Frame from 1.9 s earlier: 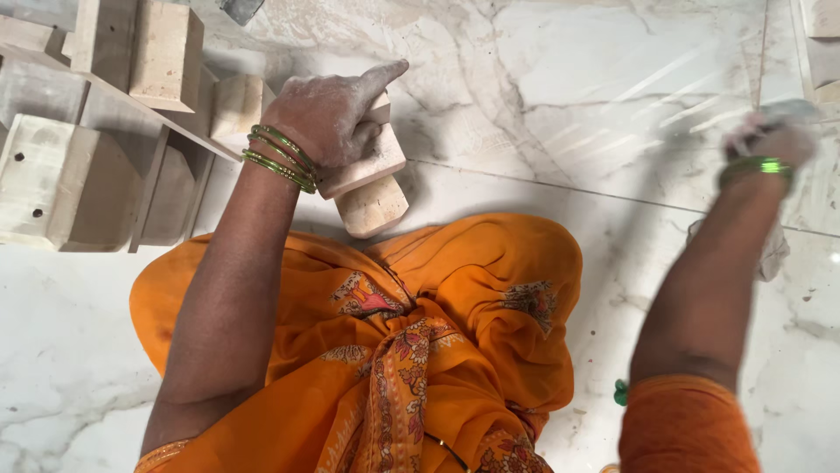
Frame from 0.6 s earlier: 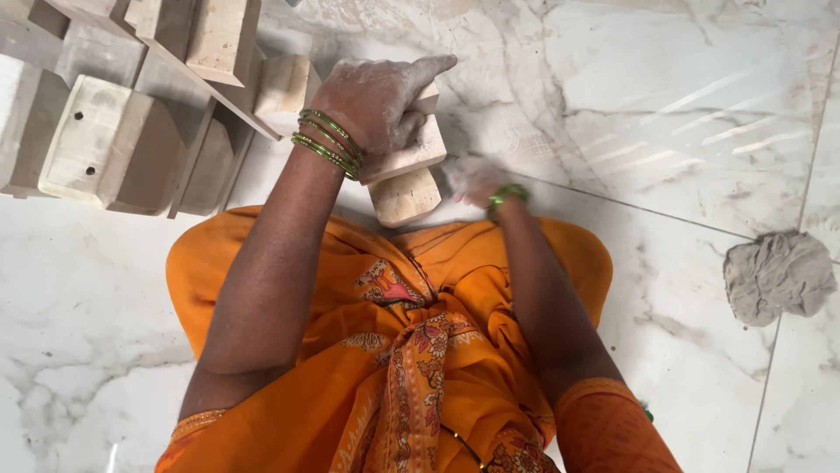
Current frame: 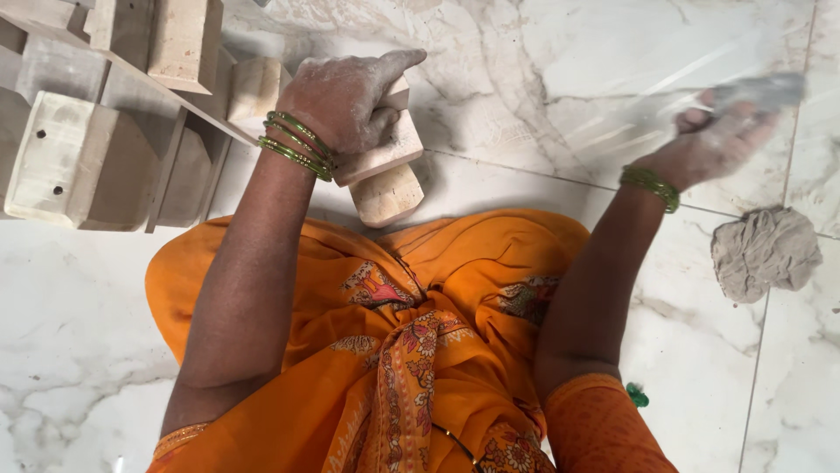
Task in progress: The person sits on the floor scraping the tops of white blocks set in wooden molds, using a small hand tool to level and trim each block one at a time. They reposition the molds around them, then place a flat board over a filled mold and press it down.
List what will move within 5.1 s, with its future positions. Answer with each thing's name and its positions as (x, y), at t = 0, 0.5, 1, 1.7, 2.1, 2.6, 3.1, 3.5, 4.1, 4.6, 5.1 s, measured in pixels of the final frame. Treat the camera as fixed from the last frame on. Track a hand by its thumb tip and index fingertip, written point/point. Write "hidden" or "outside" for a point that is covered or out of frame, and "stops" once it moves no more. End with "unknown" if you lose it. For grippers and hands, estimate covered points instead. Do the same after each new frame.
folded grey sandpaper piece: (764, 92) (563, 136) (436, 164) (439, 168) (435, 173) hidden hidden hidden hidden hidden hidden
left hand: (393, 115)/(419, 50) (400, 114)/(420, 51) (402, 117)/(420, 51) (401, 112)/(419, 52) (400, 112)/(420, 53) (398, 115)/(422, 51) (406, 110)/(423, 52) (412, 102)/(424, 52) (399, 109)/(418, 53) (397, 110)/(414, 53) (391, 114)/(412, 52)
right hand: (726, 95)/(739, 91) (425, 182)/(422, 166) (424, 174)/(432, 153) (443, 179)/(437, 156) (431, 196)/(430, 176) (429, 177)/(429, 169) (436, 191)/(438, 186) (427, 142)/(423, 123) (437, 180)/(440, 177) (433, 201)/(437, 203) (430, 203)/(437, 204)

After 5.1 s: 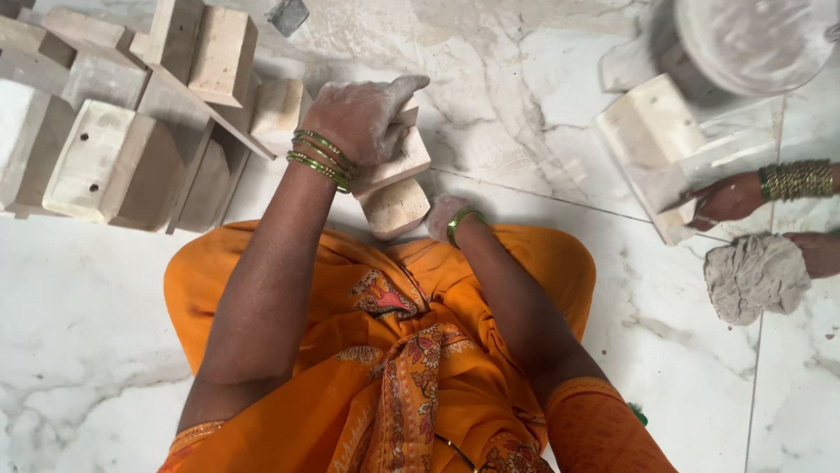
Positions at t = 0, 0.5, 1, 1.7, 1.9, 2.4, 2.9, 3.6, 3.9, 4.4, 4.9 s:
pale wooden block assembly: (391, 168) (391, 169) (391, 167) (394, 169) (394, 168) (400, 163) (403, 160) (410, 156) stops
folded grey sandpaper piece: hidden hidden hidden hidden hidden hidden hidden (417, 208) (447, 181) (440, 177) hidden
left hand: (402, 131)/(423, 77) (406, 126)/(423, 77) (408, 124)/(422, 77) (413, 127)/(424, 81) (410, 125)/(421, 77) (401, 119)/(409, 69) (400, 114)/(402, 76) (410, 109)/(403, 80) (408, 107)/(402, 76) (409, 110)/(398, 80) (411, 110)/(404, 84)
right hand: (433, 221)/(440, 222) (439, 213)/(444, 210) (434, 208)/(434, 201) (439, 201)/(429, 189) (445, 210)/(441, 195) (442, 204)/(448, 198) (445, 193)/(455, 197) (448, 221)/(438, 202) (458, 181)/(459, 182) (445, 188)/(442, 166) (453, 173)/(461, 166)

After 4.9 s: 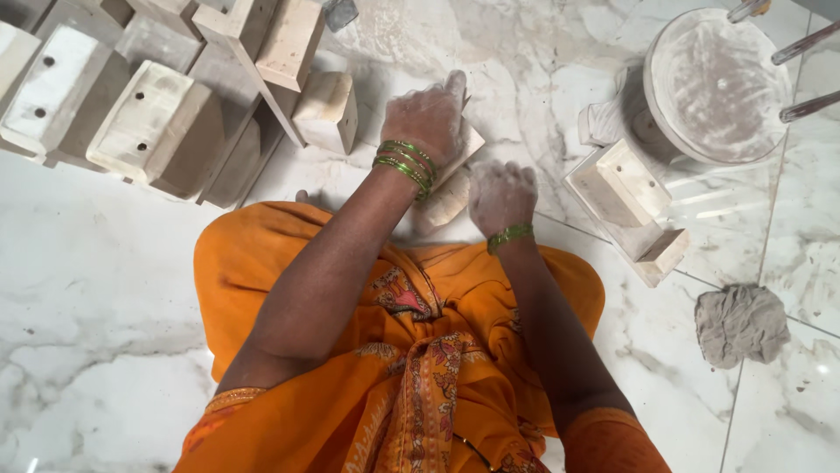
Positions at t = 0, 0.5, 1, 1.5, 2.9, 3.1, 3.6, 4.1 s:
right hand: (475, 187)/(483, 181) (432, 202)/(442, 193) (423, 196)/(433, 164) (436, 178)/(447, 153) (464, 195)/(473, 197) (451, 206)/(467, 203) (452, 223)/(462, 225) (442, 234)/(443, 243)

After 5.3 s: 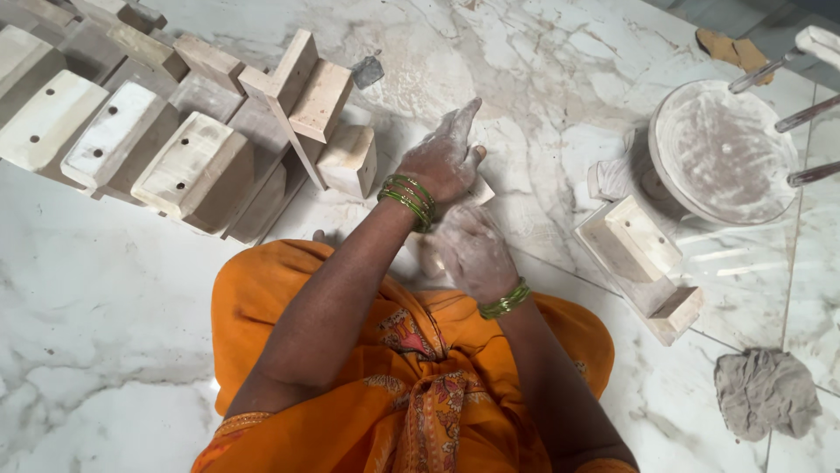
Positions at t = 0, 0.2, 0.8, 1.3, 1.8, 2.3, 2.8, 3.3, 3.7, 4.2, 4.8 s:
pale wooden block assembly: (454, 197) (454, 208) (459, 211) (459, 211) (445, 213) (444, 221) (441, 221) (440, 222) (446, 219) (450, 223) (459, 205)
folded grey sandpaper piece: hidden (495, 188) (510, 206) (508, 212) (545, 214) (465, 238) (488, 237) (503, 224) (476, 247) (495, 237) (517, 225)
left hand: (480, 151)/(473, 101) (480, 149)/(474, 101) (480, 149)/(478, 110) (481, 148)/(477, 110) (506, 175)/(490, 173) (510, 172)/(483, 164) (508, 171)/(481, 164) (508, 171)/(487, 168) (508, 173)/(486, 176) (508, 178)/(487, 176) (503, 199)/(468, 137)
right hand: (450, 229)/(450, 221) (488, 201)/(490, 197) (517, 223)/(508, 228) (501, 234)/(496, 225) (542, 231)/(546, 220) (479, 243)/(480, 242) (476, 239)/(485, 240) (494, 227)/(500, 227) (478, 246)/(481, 247) (463, 239)/(472, 232) (507, 221)/(510, 216)

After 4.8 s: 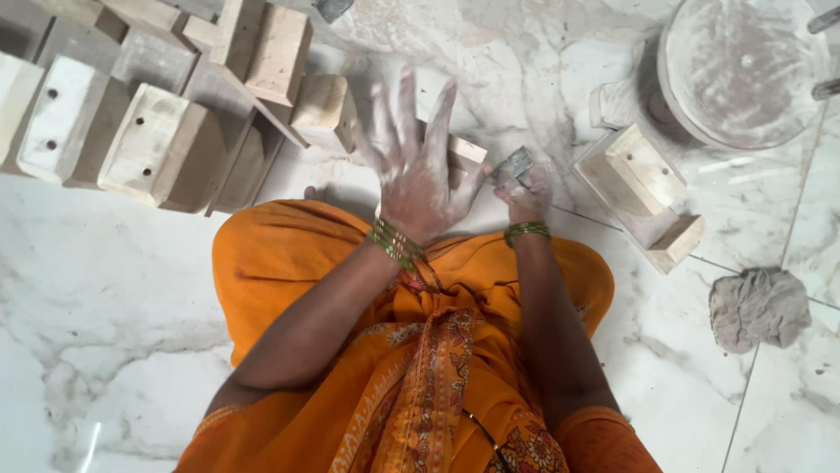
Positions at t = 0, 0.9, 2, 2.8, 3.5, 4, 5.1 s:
pale wooden block assembly: (444, 164) (398, 134) (391, 137) (393, 127) (396, 118) (400, 117) (402, 114)
folded grey sandpaper piece: (512, 167) (491, 187) (565, 280) (470, 147) (451, 160) (429, 197) (462, 112)
left hand: (490, 154)/(448, 85) (429, 161)/(467, 82) (342, 266)/(336, 228) (404, 146)/(400, 98) (414, 146)/(412, 102) (429, 142)/(416, 95) (423, 143)/(415, 95)
right hand: (501, 164)/(505, 157) (488, 187)/(493, 182) (570, 279)/(584, 265) (464, 150)/(473, 138) (447, 155)/(451, 146) (428, 177)/(423, 175) (458, 118)/(471, 107)

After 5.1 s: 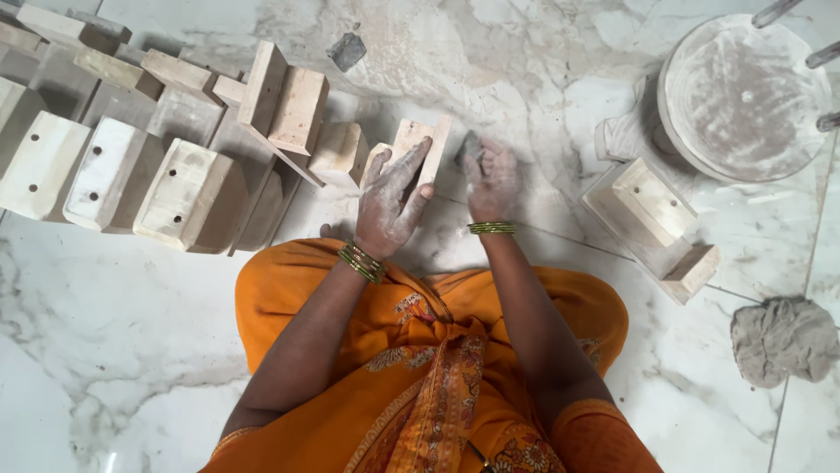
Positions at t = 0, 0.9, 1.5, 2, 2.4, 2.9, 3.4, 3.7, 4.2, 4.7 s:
pale wooden block assembly: (412, 160) (413, 159) (445, 185) (458, 200) (461, 198) (462, 198) (464, 200) (460, 198) (457, 195) (422, 202)
folded grey sandpaper piece: (470, 151) (449, 194) (514, 222) (477, 222) (479, 217) (529, 185) (475, 221) (493, 210) (559, 152) (472, 229)
left hand: (432, 186)/(424, 142) (432, 183)/(423, 138) (453, 184)/(473, 140) (491, 188)/(485, 162) (485, 180)/(487, 163) (486, 180)/(488, 164) (487, 179)/(488, 165) (487, 179)/(488, 165) (482, 174)/(477, 166) (411, 190)/(419, 192)
right hand: (466, 157)/(478, 147) (449, 197)/(451, 187) (517, 219)/(518, 210) (471, 221)/(475, 210) (478, 211)/(480, 199) (521, 196)/(530, 179) (464, 229)/(471, 204) (491, 205)/(497, 188) (561, 165)/(559, 148) (472, 233)/(473, 228)

